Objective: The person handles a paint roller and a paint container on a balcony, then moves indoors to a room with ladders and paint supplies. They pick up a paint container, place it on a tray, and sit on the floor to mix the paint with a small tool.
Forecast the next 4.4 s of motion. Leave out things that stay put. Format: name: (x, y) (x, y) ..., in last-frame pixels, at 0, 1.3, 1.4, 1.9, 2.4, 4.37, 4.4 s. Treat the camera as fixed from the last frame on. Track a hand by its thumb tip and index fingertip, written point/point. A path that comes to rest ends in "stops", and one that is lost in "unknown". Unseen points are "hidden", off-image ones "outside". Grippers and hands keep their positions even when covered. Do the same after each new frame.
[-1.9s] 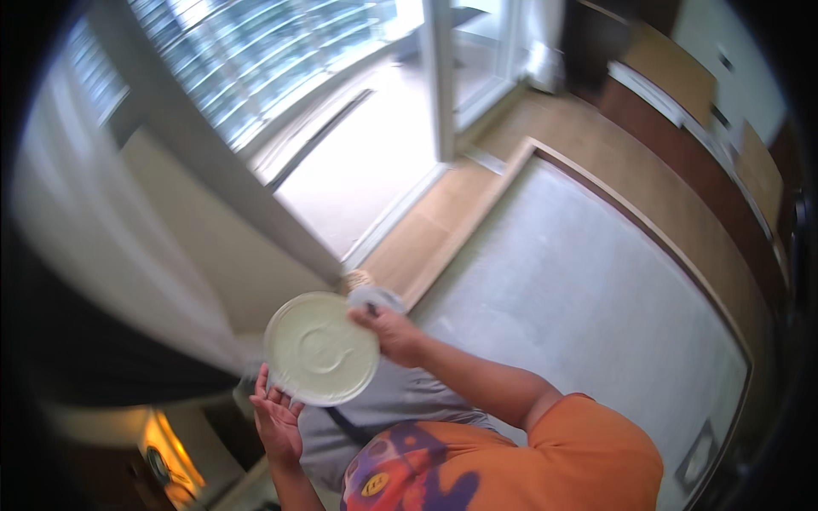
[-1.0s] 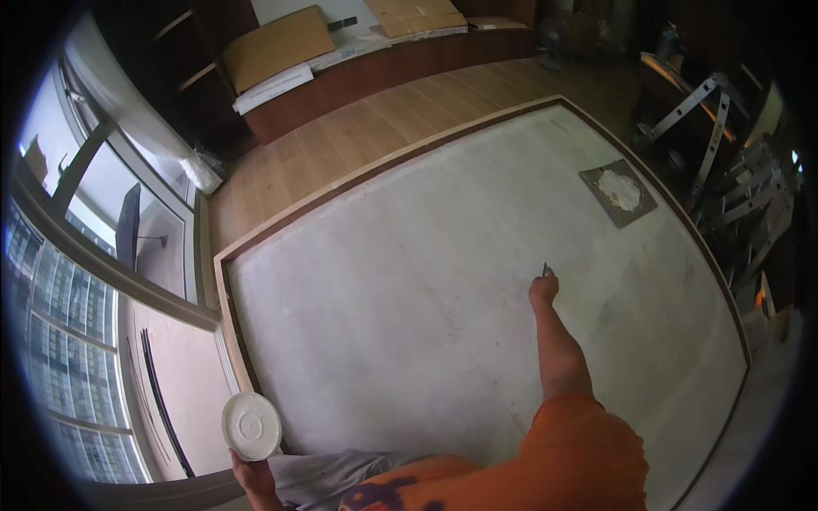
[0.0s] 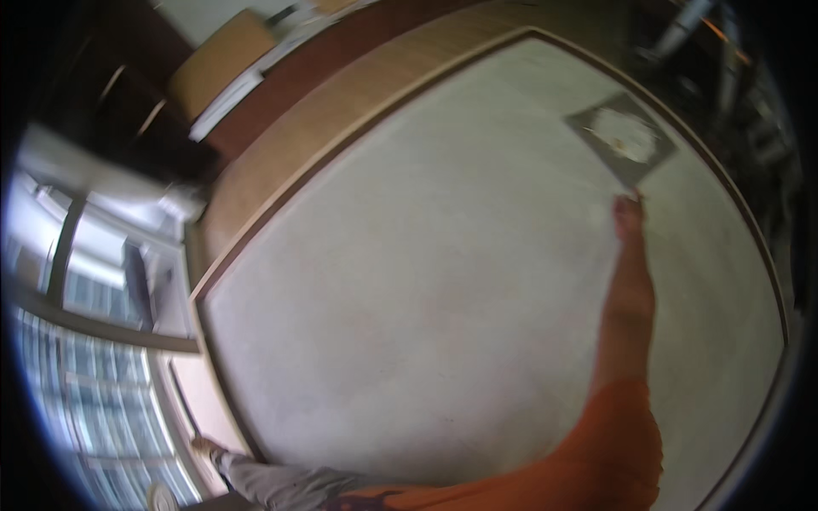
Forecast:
round cream plastic lid: (161, 500) outside outside (267, 494) (259, 504) (300, 476) (300, 476)
small dark scraper blade: (636, 195) hidden hidden (346, 384) (322, 446) (359, 421) (356, 422)
left hand: (150, 496)/(151, 486) outside outside outside/(253, 505) outside (274, 503)/(287, 504) outside
right hand: (626, 198)/(629, 188) (395, 312)/(396, 306) (380, 336)/(381, 330) (337, 397)/(343, 379) (322, 452)/(317, 446) (369, 432)/(362, 419) (366, 432)/(359, 420)

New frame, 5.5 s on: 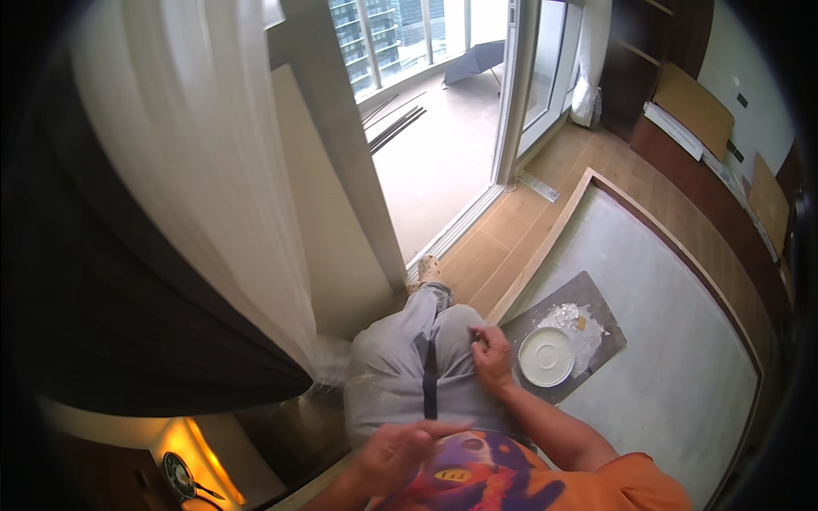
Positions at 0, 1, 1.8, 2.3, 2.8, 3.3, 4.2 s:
round cream plastic lid: (547, 356) (547, 356) (547, 356) (556, 375) (553, 335) stops
small dark scraper blade: (484, 340) (543, 344) (569, 372) (564, 373) (551, 324) (545, 311) (531, 321)
left hand: (422, 442)/(437, 457) (551, 332)/(548, 325) (520, 367)/(513, 358) (528, 368)/(526, 354) (517, 358)/(526, 332) (521, 361)/(528, 325) (522, 361)/(527, 325)
right hand: (477, 346)/(475, 329) (538, 357)/(540, 348) (571, 379)/(572, 372) (567, 379)/(567, 373) (557, 331)/(559, 321) (548, 315)/(550, 308) (535, 326)/(536, 318)

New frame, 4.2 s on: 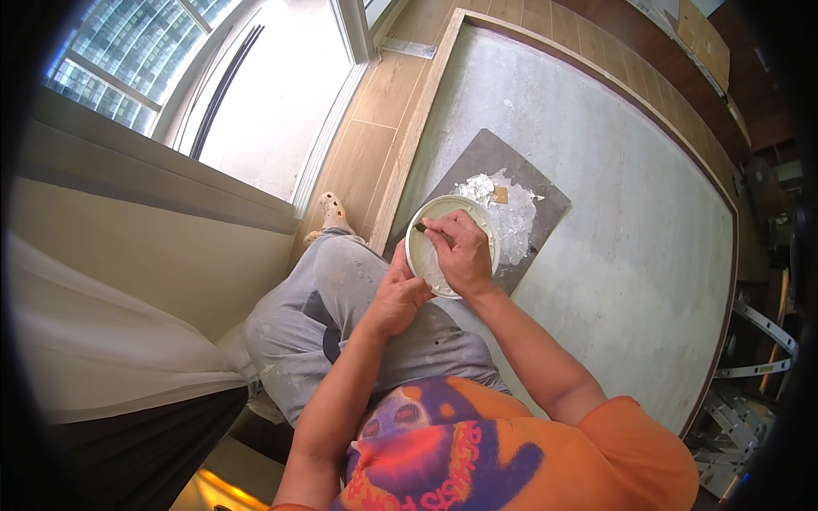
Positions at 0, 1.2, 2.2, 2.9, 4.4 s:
round cream plastic lid: (445, 247) (462, 265) (452, 270) (449, 256) (451, 267)
small dark scraper blade: (422, 229) (425, 256) (441, 234) (451, 217) (444, 232)
left hand: (429, 284)/(423, 232) (425, 285)/(433, 243) (420, 282)/(431, 235) (433, 284)/(428, 233) (432, 293)/(438, 240)
right hand: (430, 233)/(428, 221) (437, 258)/(429, 250) (453, 237)/(449, 227) (459, 222)/(460, 211) (452, 235)/(449, 224)

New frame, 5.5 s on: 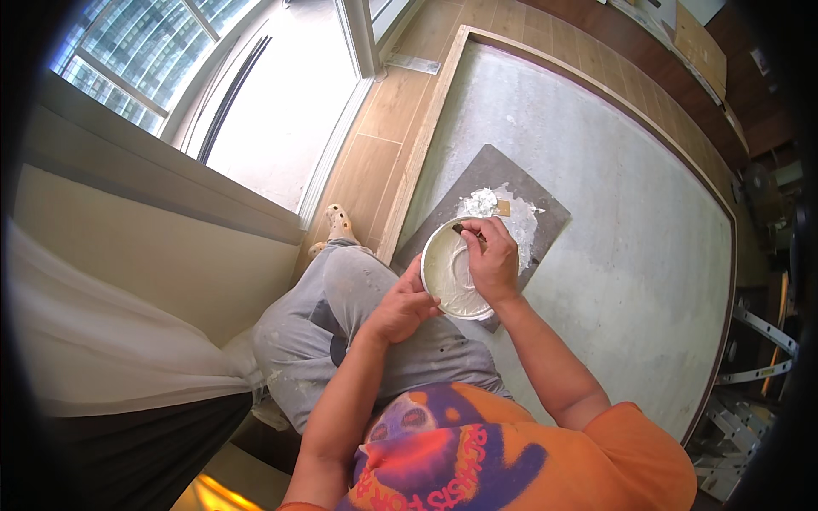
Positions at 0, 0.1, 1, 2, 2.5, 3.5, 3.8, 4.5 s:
round cream plastic lid: (460, 268) (461, 270) (470, 285) (461, 261) stops
small dark scraper blade: (459, 229) (460, 231) (450, 248) (523, 242) (516, 253) (511, 257) (507, 254) (511, 249)
left hand: (439, 300)/(442, 251) (437, 302)/(442, 252) (434, 310)/(450, 261) (414, 254)/(436, 249) (410, 253)/(428, 257) (431, 252)/(439, 247) (437, 254)/(440, 248) (429, 253)/(438, 252)
right hand: (469, 232)/(469, 225) (469, 232)/(469, 227) (463, 249)/(458, 243) (528, 248)/(528, 238) (516, 256)/(519, 251) (518, 263)/(514, 256) (517, 259)/(513, 253) (516, 254)/(517, 248)

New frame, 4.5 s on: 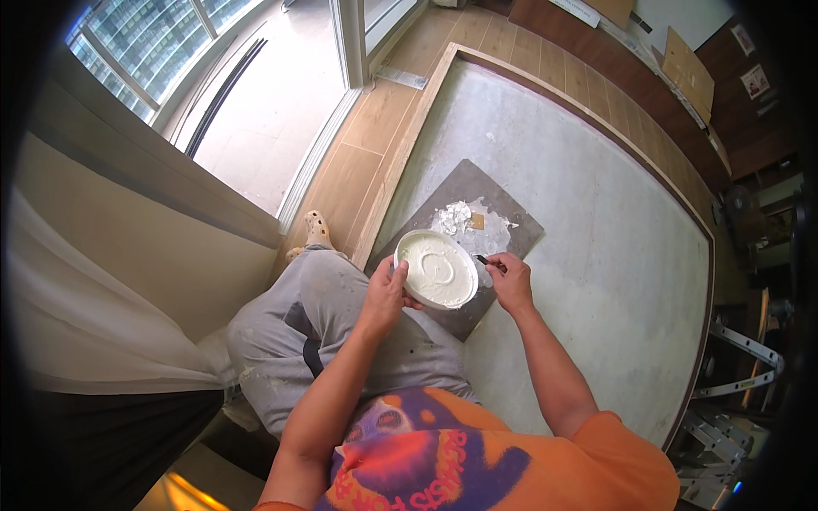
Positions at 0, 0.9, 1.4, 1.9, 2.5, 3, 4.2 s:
round cream plastic lid: (436, 268) (412, 265) (412, 264) (412, 264) (412, 264) (409, 265) (418, 262)
small dark scraper blade: (484, 261) (500, 242) (505, 255) (490, 256) (500, 277) (495, 261) (485, 258)
left hand: (404, 260)/(412, 260) (382, 270)/(383, 258) (385, 271)/(384, 256) (386, 271)/(386, 258) (385, 271)/(384, 255) (382, 269)/(384, 254) (379, 255)/(395, 261)
right hand: (489, 266)/(490, 260) (500, 249)/(501, 240) (512, 260)/(509, 255) (496, 267)/(494, 258) (498, 282)/(501, 278) (491, 262)/(503, 273) (490, 266)/(483, 256)

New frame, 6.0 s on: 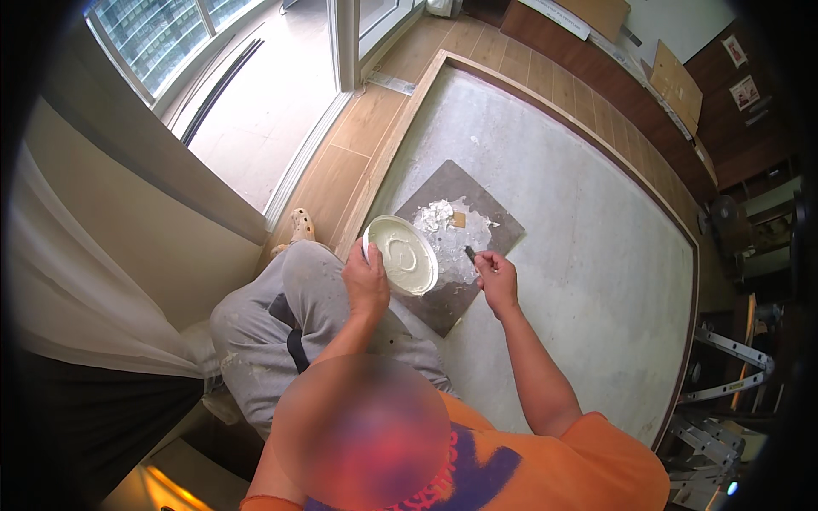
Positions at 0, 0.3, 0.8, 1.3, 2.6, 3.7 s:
round cream plastic lid: (401, 254) (366, 254) (360, 244) stops
small dark scraper blade: (470, 254) (478, 256) (465, 230) (471, 224) (472, 233) (493, 242)
left hand: (371, 243)/(371, 240) (331, 250)/(328, 240) (323, 255)/(320, 245) (327, 258)/(321, 246) (334, 258)/(326, 247) (337, 258)/(331, 245)
right hand: (476, 261)/(473, 260) (483, 258)/(481, 255) (472, 237)/(469, 227) (475, 231)/(474, 225) (480, 244)/(480, 232) (494, 245)/(494, 241)

